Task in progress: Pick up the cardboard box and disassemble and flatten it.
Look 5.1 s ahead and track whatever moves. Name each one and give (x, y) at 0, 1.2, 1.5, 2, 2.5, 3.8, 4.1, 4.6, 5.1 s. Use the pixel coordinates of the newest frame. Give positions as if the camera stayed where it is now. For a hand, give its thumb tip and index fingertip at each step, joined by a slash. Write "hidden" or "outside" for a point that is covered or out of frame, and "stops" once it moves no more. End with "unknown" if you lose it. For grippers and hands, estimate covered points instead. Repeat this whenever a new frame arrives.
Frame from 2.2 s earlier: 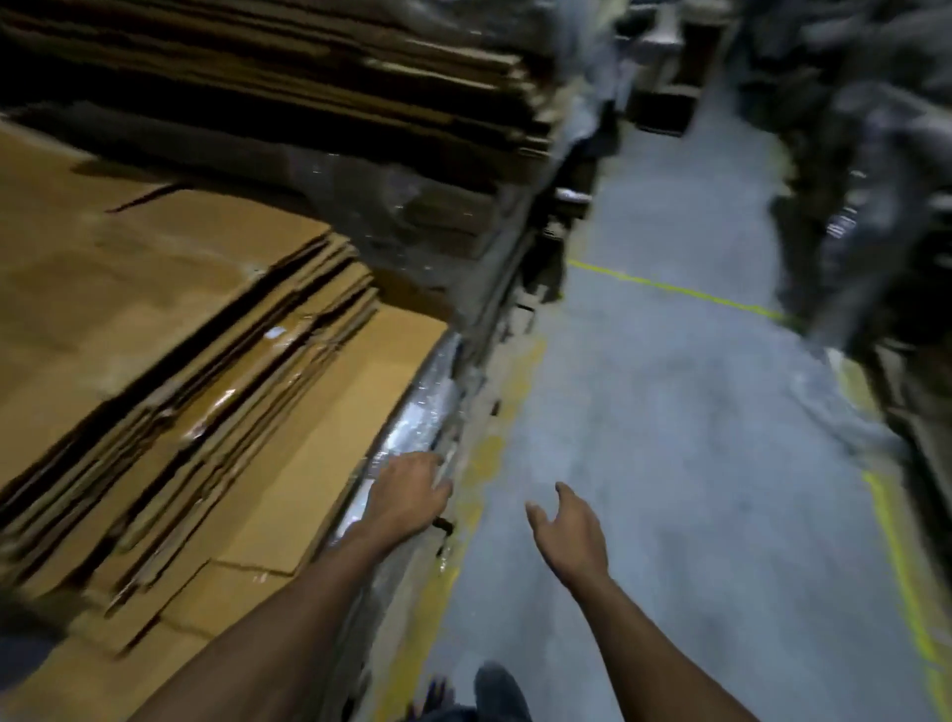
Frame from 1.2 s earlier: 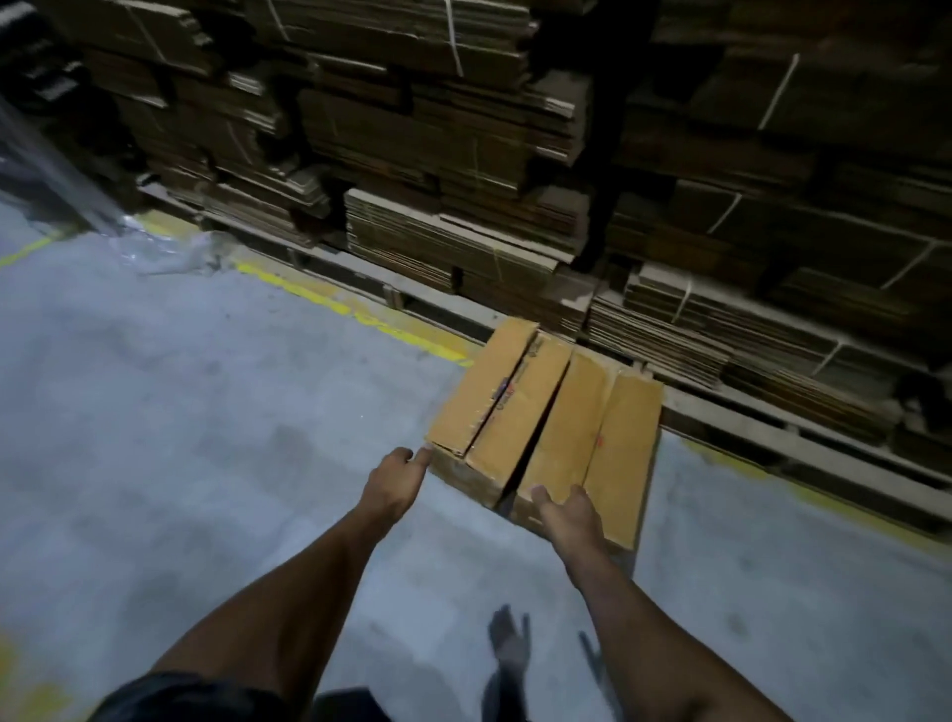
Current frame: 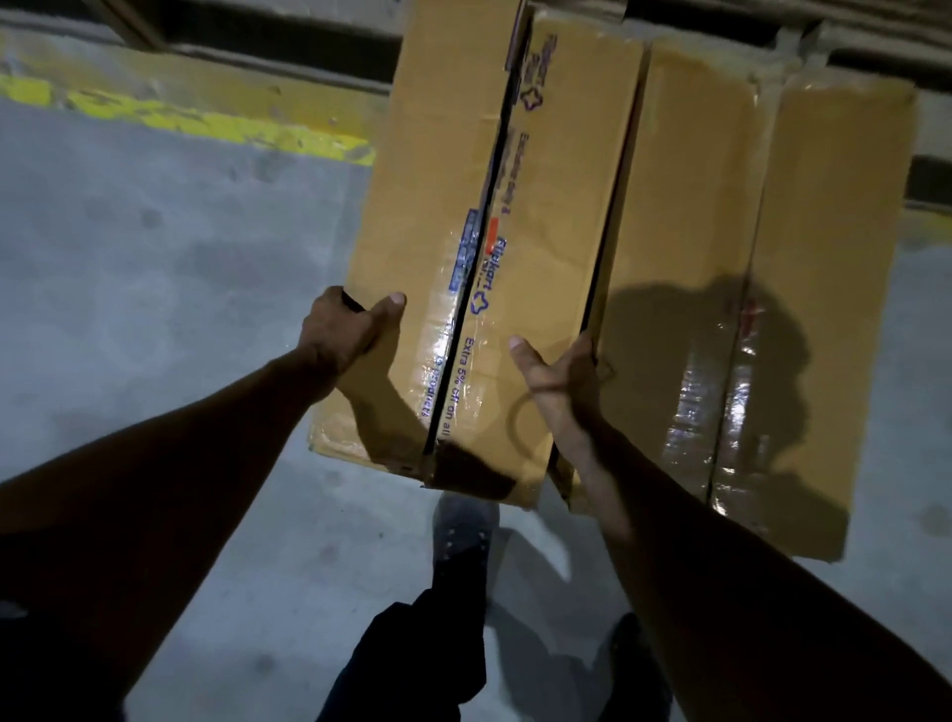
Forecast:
brown boAt cardboard box with printed tape: (476, 253) outside outside outside outside outside outside outside outside
left hand: (401, 289)/(377, 317) outside outside outside outside outside outside outside outside
right hand: (518, 342)/(585, 343) outside/(462, 715) outside outside outside outside outside outside outside

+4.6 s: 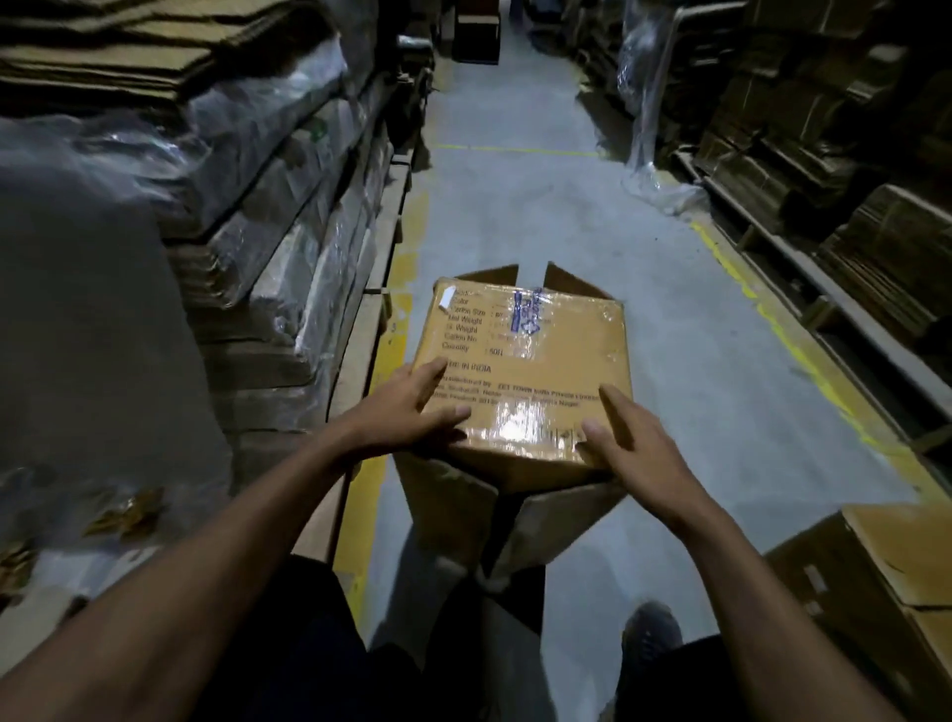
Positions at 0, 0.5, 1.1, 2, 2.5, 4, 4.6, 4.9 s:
brown boAt cardboard box with printed tape: (521, 409) (528, 400) (518, 520) (524, 468) (498, 434) (487, 435) (472, 481) (473, 479)
left hand: (473, 411)/(444, 356) (467, 434)/(452, 365) (478, 356)/(438, 314) (469, 497)/(435, 509) (451, 483)/(425, 490) (432, 502)/(411, 506) (409, 531)/(386, 551) (416, 485)/(390, 468)
right hand: (582, 416)/(604, 381) (582, 447)/(626, 399) (588, 370)/(629, 330) (559, 494)/(601, 491) (556, 502)/(576, 505) (555, 501)/(575, 505) (549, 563)/(566, 564) (502, 512)/(511, 472)

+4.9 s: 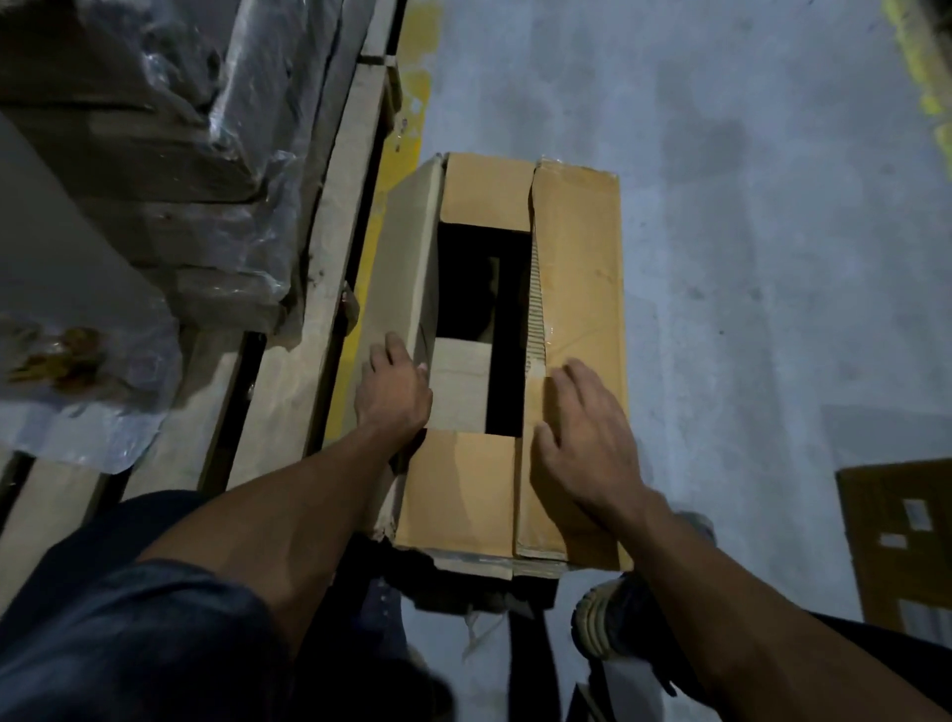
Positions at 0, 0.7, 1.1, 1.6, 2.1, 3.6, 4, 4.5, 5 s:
brown boAt cardboard box with printed tape: (498, 365) (511, 361) (531, 370) (516, 365) (518, 312) (496, 363) (491, 400) (500, 384) (515, 347)
left hand: (419, 363)/(385, 336) (418, 366)/(390, 333) (414, 370)/(388, 332) (418, 365)/(397, 335) (492, 355)/(483, 337) (459, 557)/(462, 539) (482, 603)/(461, 548) (499, 259)/(517, 288) (547, 171)/(541, 181)
right hand: (537, 419)/(555, 362) (610, 349)/(624, 353) (634, 394)/(655, 399) (618, 397)/(619, 420) (633, 365)/(629, 379) (598, 482)/(614, 474) (599, 506)/(617, 491) (606, 348)/(623, 345) (603, 347)/(617, 348)

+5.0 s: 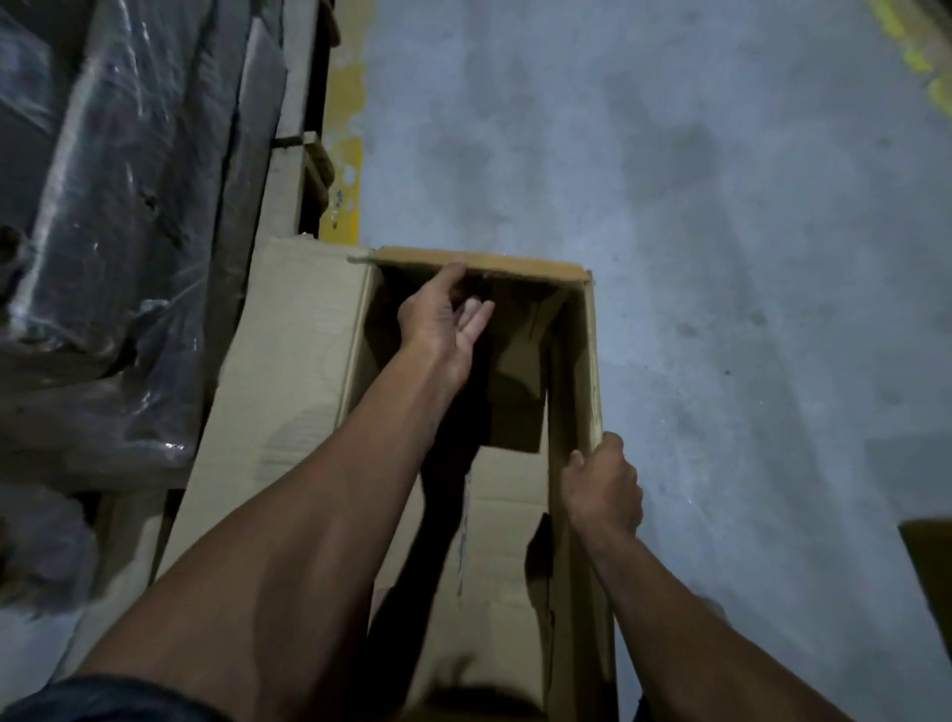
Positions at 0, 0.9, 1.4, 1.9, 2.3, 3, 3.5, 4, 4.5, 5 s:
brown boAt cardboard box with printed tape: (469, 476) (475, 451) (458, 464) (462, 508) (468, 518) (555, 605) (555, 496) (512, 494) (548, 517) (545, 532)
left hand: (466, 265)/(466, 272) (511, 269)/(494, 261) (377, 408)/(339, 346) (353, 559)/(336, 556) (352, 561)/(342, 546) (332, 573)/(283, 466) (583, 708)/(567, 648) (584, 690)/(509, 659) (518, 547)/(507, 440) (351, 488)/(299, 477)
right hand: (579, 452)/(598, 444) (575, 449)/(593, 437) (580, 456)/(599, 452) (588, 589)/(603, 550) (608, 595)/(610, 556) (855, 680)/(824, 652) (924, 616)/outside (895, 584)/(916, 607) (843, 590)/(827, 568) (812, 664)/(800, 638)

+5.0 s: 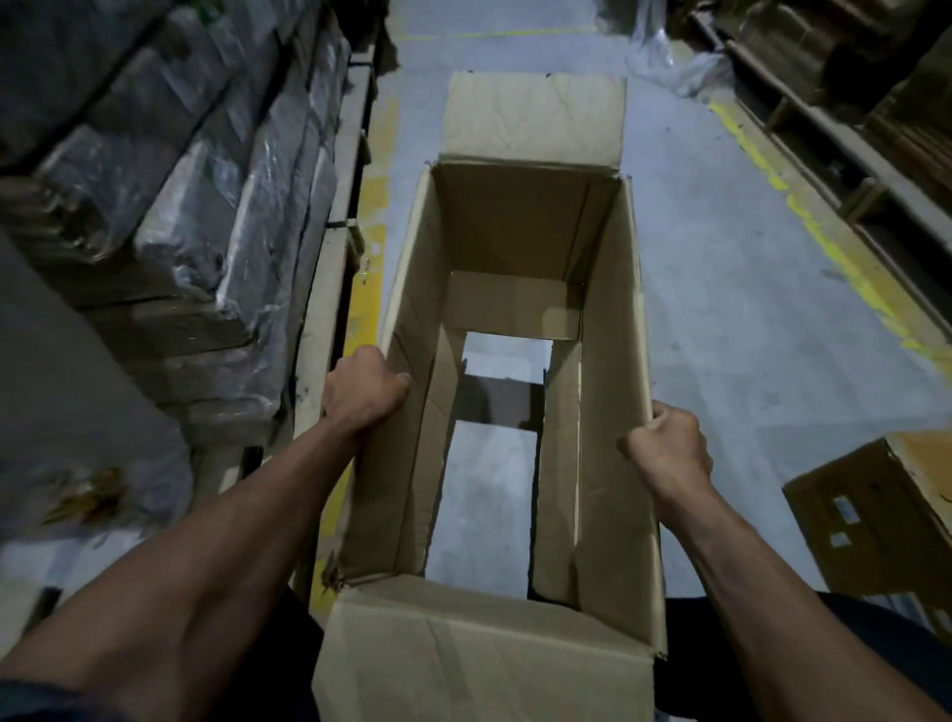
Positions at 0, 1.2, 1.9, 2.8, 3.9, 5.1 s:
brown boAt cardboard box with printed tape: (506, 387) (654, 439) (588, 377) outside outside outside
left hand: (407, 374)/(378, 372) (599, 553)/(542, 449) (537, 417)/(522, 421) outside outside unknown
right hand: (633, 441)/(624, 424) (707, 412)/(714, 403) (608, 386)/(619, 381) outside outside outside

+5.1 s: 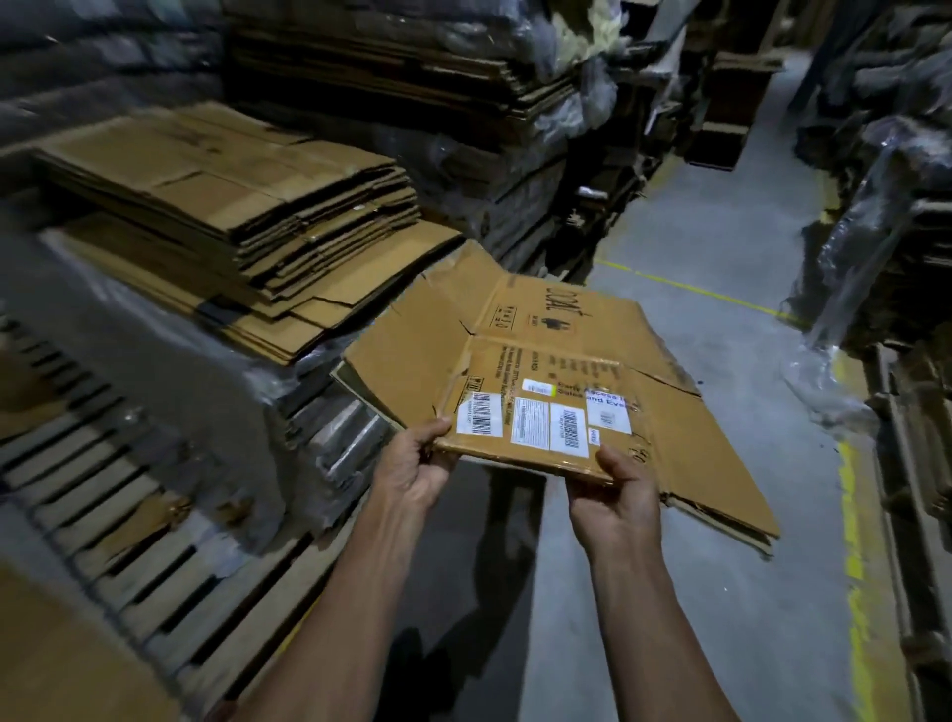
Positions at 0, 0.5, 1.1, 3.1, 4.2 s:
brown boAt cardboard box with printed tape: (550, 380) (390, 239) (287, 216) (331, 145) (274, 131)
left hand: (459, 429)/(459, 413) (309, 339)/(320, 316) (273, 292)/(279, 291) (217, 176)/(200, 192) (307, 197)/(279, 180)
right hand: (589, 448)/(602, 430) (466, 343)/(470, 321) (371, 272)/(366, 273) (423, 167)/(410, 190) (340, 182)/(338, 174)

